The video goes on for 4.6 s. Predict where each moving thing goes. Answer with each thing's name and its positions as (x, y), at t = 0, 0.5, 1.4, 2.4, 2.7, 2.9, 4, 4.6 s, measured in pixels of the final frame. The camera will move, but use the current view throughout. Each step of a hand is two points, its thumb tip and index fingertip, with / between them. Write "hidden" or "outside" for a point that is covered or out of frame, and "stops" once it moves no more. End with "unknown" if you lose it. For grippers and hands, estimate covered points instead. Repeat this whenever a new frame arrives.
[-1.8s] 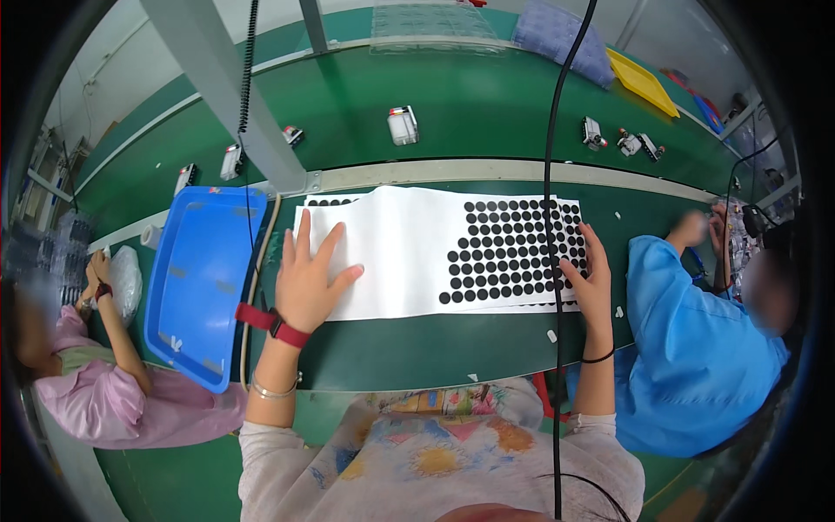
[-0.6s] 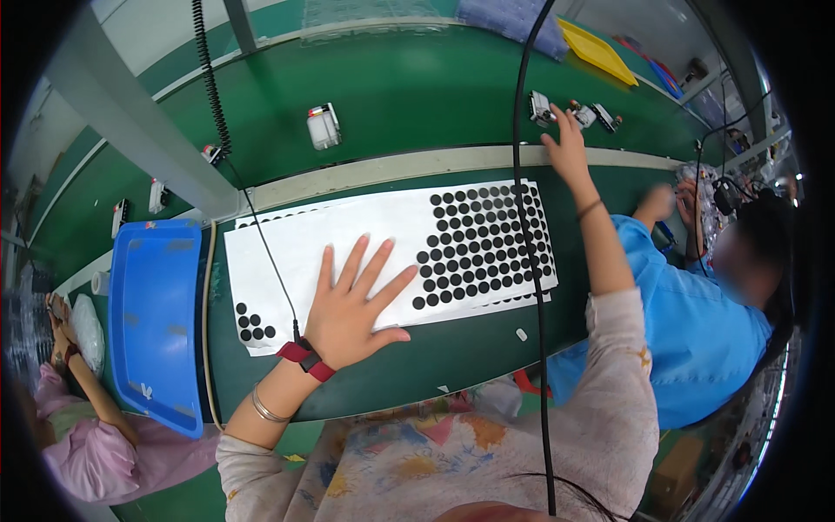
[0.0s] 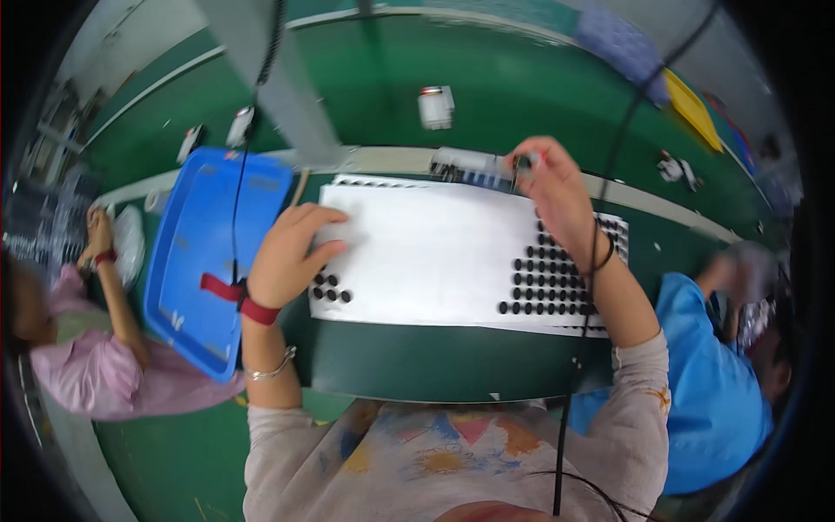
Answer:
clear plastic module with display and battery: (472, 167) (447, 278) (452, 273) (465, 263) (477, 252) (464, 268) (431, 290) (436, 283)
black round sticker: hidden (346, 297) (416, 247) (445, 228) (458, 222) (436, 247) (423, 322) (433, 331)
left hand: (337, 246)/(344, 220) (354, 308)/(348, 283) (408, 260)/(406, 241) (437, 226)/(410, 181) (462, 264)/(444, 195) (463, 281)/(447, 221) (423, 289)/(436, 283) (435, 308)/(443, 298)
right hand: (534, 162)/(520, 154) (431, 222)/(417, 252) (443, 206)/(426, 226) (454, 203)/(433, 218) (473, 193)/(439, 201) (459, 202)/(444, 178) (429, 287)/(416, 259) (438, 294)/(451, 288)

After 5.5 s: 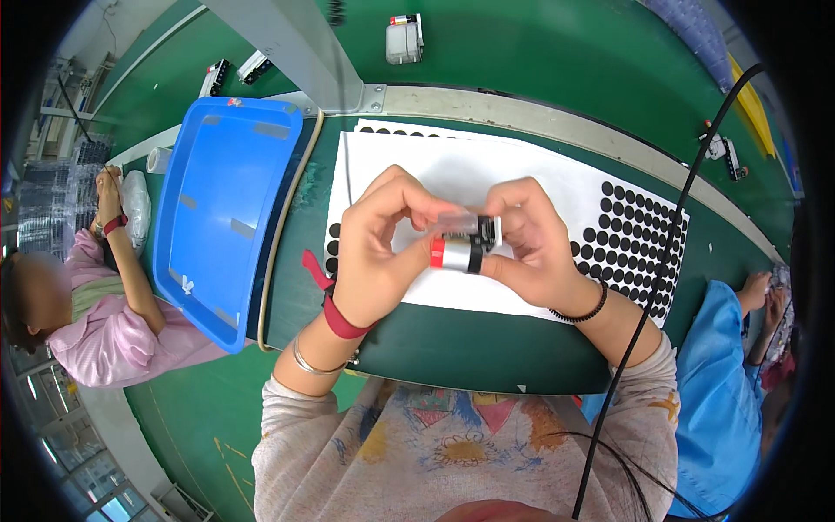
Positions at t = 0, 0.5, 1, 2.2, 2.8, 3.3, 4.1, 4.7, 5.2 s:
clear plastic module with display and battery: (465, 235) (471, 217) (493, 206) (465, 214) (483, 201) (487, 197) (498, 215) (492, 224) (486, 232)
black round sticker: (476, 258) (462, 192) (486, 238) (476, 248) (481, 209) (476, 204) hidden hidden hidden
left hand: (438, 245)/(450, 219) (448, 203)/(431, 166) (472, 241)/(461, 207) (449, 221)/(452, 179) (464, 222)/(442, 189) (465, 210)/(453, 170) (480, 231)/(476, 177) (468, 226)/(459, 192) (493, 256)/(480, 186)
right hand: (469, 264)/(486, 213) (460, 228)/(480, 181) (482, 223)/(490, 162) (465, 245)/(456, 185) (470, 218)/(487, 158) (465, 223)/(485, 165) (484, 234)/(485, 186) (477, 259)/(493, 187) (481, 275)/(485, 207)

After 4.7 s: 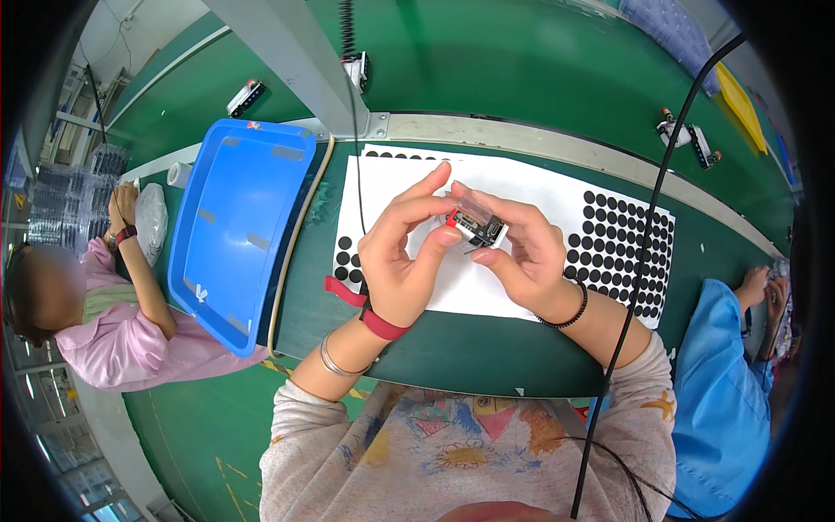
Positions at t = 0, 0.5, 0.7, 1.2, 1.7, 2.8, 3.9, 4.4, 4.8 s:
clear plastic module with display and battery: (475, 224) (470, 232) (469, 234) (584, 82) (576, 89) stops
clear plastic module with display and battery: (673, 133) (673, 133) (673, 133) (673, 133) (639, 158) (489, 254) (499, 257) (491, 230) (477, 240)
black round sticker: hidden hidden hidden hidden hidden (351, 279) (503, 211) (510, 200) (501, 227)
left hand: (458, 232)/(449, 203) (479, 255)/(466, 196) (475, 252)/(464, 190) (462, 251)/(467, 194) (363, 268)/(359, 249) (354, 285)/(354, 273) (487, 214)/(485, 203) (479, 257)/(482, 178) (457, 232)/(460, 215)
right hand: (467, 262)/(477, 196) (471, 275)/(470, 213) (472, 261)/(464, 212) (561, 62)/(577, 67) (662, 109)/(654, 91) (489, 196)/(485, 208) (506, 177)/(480, 209) (521, 170)/(491, 196) (506, 215)/(501, 201)

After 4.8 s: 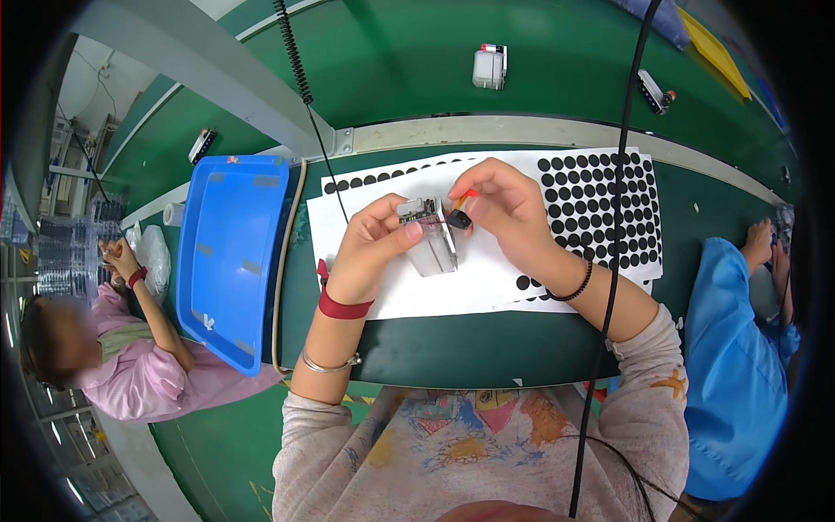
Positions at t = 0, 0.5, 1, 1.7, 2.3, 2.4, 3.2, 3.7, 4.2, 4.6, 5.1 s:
clear plastic module with display and battery: (429, 236) (413, 233) (423, 220) (427, 215) (429, 203) (430, 202) (454, 236) (434, 222) (441, 175) (523, 74) (523, 74)
black round sticker: (458, 219) (441, 255) (430, 241) (435, 215) (438, 211) (441, 213) hidden hidden hidden hidden hidden
left hand: (420, 232)/(422, 215) (410, 239)/(416, 211) (463, 248)/(408, 237) (420, 229)/(407, 207) (423, 225)/(403, 208) (426, 223)/(406, 209) (449, 253)/(437, 213) (426, 231)/(416, 195) (428, 225)/(379, 169) (370, 287)/(358, 248) (338, 305)/(330, 293)
right hand: (460, 207)/(455, 194) (434, 275)/(428, 186) (431, 253)/(417, 186) (430, 241)/(420, 167) (428, 237)/(427, 181) (429, 235)/(428, 181) (452, 254)/(448, 215) (442, 250)/(435, 198) (451, 162)/(444, 137) (562, 61)/(570, 52) (598, 84)/(607, 70)

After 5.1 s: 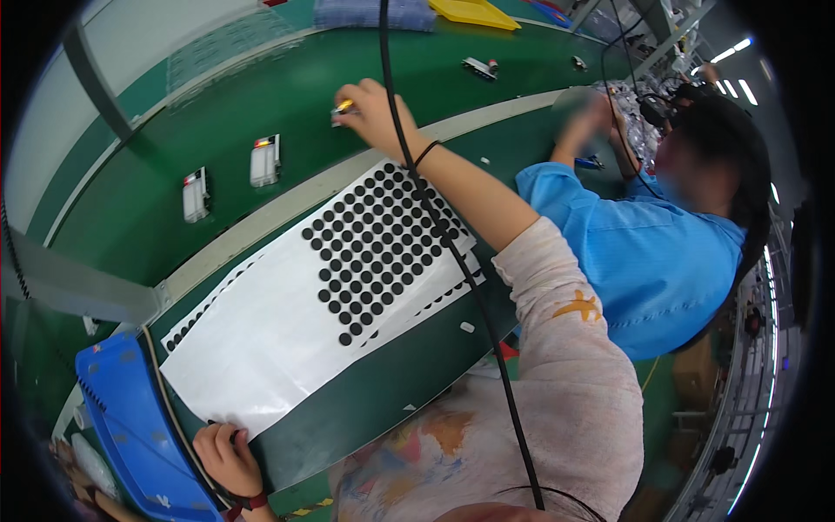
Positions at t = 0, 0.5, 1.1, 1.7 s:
clear plastic module with display and battery: (344, 112) (250, 357) (273, 327) (294, 306)
left hand: (238, 434)/(225, 428) (219, 428)/(208, 411) (217, 430)/(209, 428) (226, 344)/(177, 303)
right hand: (337, 122)/(341, 104) (248, 329)/(231, 316) (244, 290)/(236, 295) (257, 243)/(254, 272)

